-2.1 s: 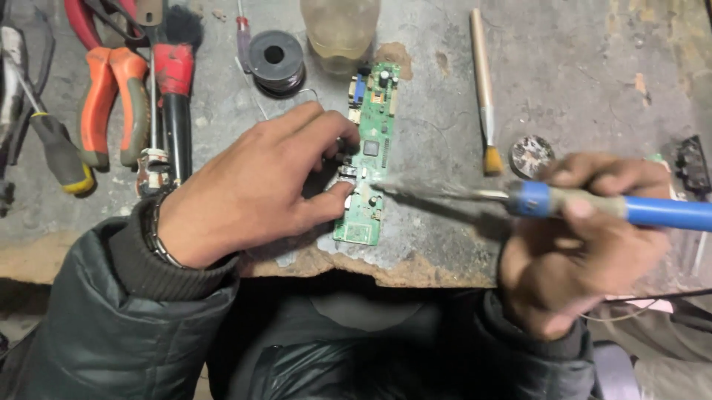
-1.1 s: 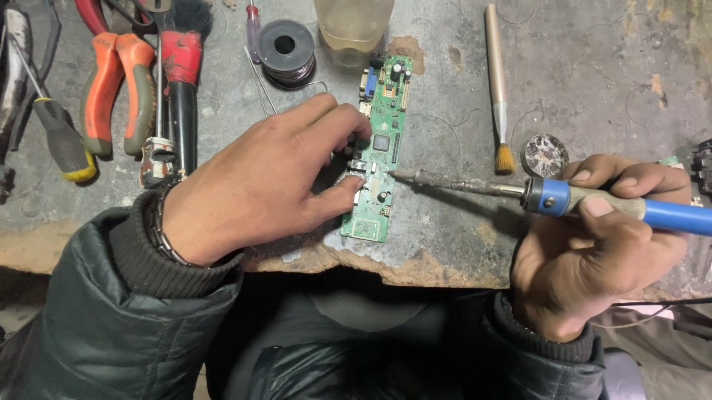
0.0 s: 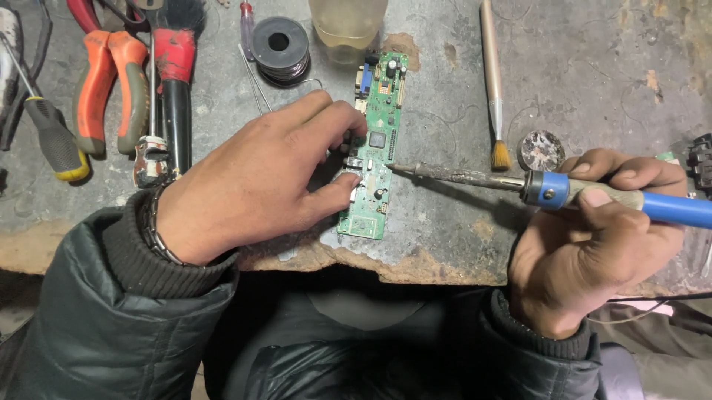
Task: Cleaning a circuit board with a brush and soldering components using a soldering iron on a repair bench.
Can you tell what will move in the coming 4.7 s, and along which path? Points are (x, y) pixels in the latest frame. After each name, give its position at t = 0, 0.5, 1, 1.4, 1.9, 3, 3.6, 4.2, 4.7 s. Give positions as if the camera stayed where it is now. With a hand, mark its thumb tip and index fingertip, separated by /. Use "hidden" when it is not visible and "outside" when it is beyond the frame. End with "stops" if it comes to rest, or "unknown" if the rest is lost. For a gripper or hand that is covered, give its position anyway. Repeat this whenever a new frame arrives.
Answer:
right hand: (609, 186)/(624, 191) (599, 186)/(624, 190) (598, 189)/(622, 194) (600, 188)/(626, 190) (606, 187)/(623, 191) (588, 193)/(624, 195) (592, 194)/(628, 195) (596, 189)/(628, 193) (597, 190)/(624, 193)

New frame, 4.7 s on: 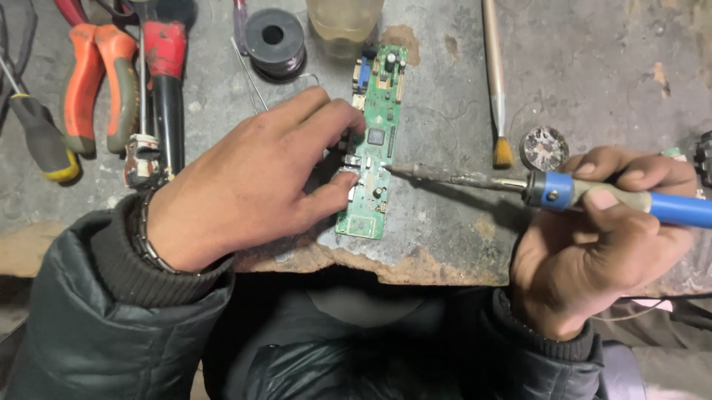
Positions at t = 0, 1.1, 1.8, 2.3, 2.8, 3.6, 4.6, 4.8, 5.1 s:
blue-handled soldering iron: (557, 191) (556, 193) (562, 194) (558, 195) (559, 193) (555, 193) outside outside (709, 207)
long green circuit board: (374, 142) (374, 143) (374, 143) (374, 143) (374, 143) (375, 143) (389, 145) (403, 150) (406, 152)
left hand: (353, 178)/(355, 135) (352, 179)/(354, 136) (352, 177)/(355, 137) (352, 177)/(355, 136) (350, 178)/(354, 135) (352, 177)/(356, 136) (365, 177)/(369, 154) (368, 179)/(372, 156) (363, 184)/(373, 153)
right hand: (605, 189)/(632, 192) (621, 188)/(630, 194) (641, 200)/(637, 194) (610, 190)/(632, 194) (611, 190)/(634, 198) (610, 186)/(628, 189) outside outside outside

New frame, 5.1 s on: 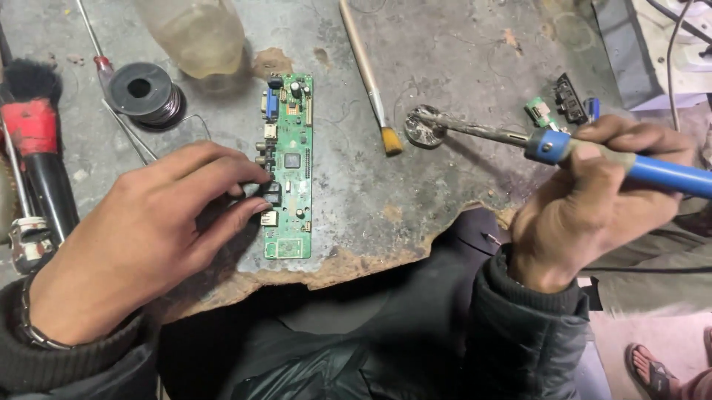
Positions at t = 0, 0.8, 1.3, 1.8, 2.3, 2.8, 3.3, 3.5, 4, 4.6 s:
blue-handled soldering iron: (551, 147) (481, 102) (508, 110) (448, 149) (439, 162) (436, 162) (441, 156) (433, 157) stops
long green circuit board: (291, 167) (288, 169) (277, 177) (256, 166) stops
left hand: (260, 206)/(261, 176) (265, 208)/(270, 170) (262, 213)/(259, 181) (248, 201)/(233, 173) (251, 203)/(233, 176) (251, 202)/(235, 175) (247, 207)/(233, 174) (250, 207)/(234, 179) stops
right hand: (594, 141)/(631, 148) (497, 107)/(525, 103) (545, 119)/(559, 110) (464, 154)/(481, 143) (457, 161)/(480, 155) (454, 163)/(472, 153) (466, 150)/(485, 145) (455, 155)/(469, 145) stops

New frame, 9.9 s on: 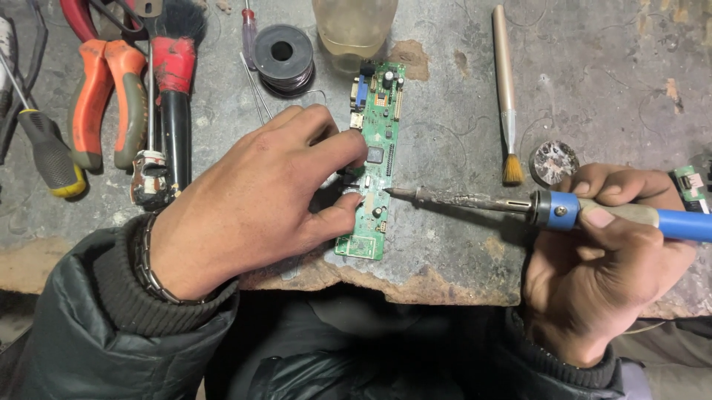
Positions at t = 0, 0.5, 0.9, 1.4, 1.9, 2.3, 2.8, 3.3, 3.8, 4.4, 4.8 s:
right hand: (600, 209)/(615, 216) (592, 212)/(615, 214) (590, 216)/(611, 211) (592, 214)/(614, 212) (592, 212)/(615, 210) (589, 214)/(610, 211) (588, 212)/(610, 213) (591, 211)/(611, 207) (583, 206)/(611, 203) (579, 205)/(603, 204) (580, 207)/(605, 198)

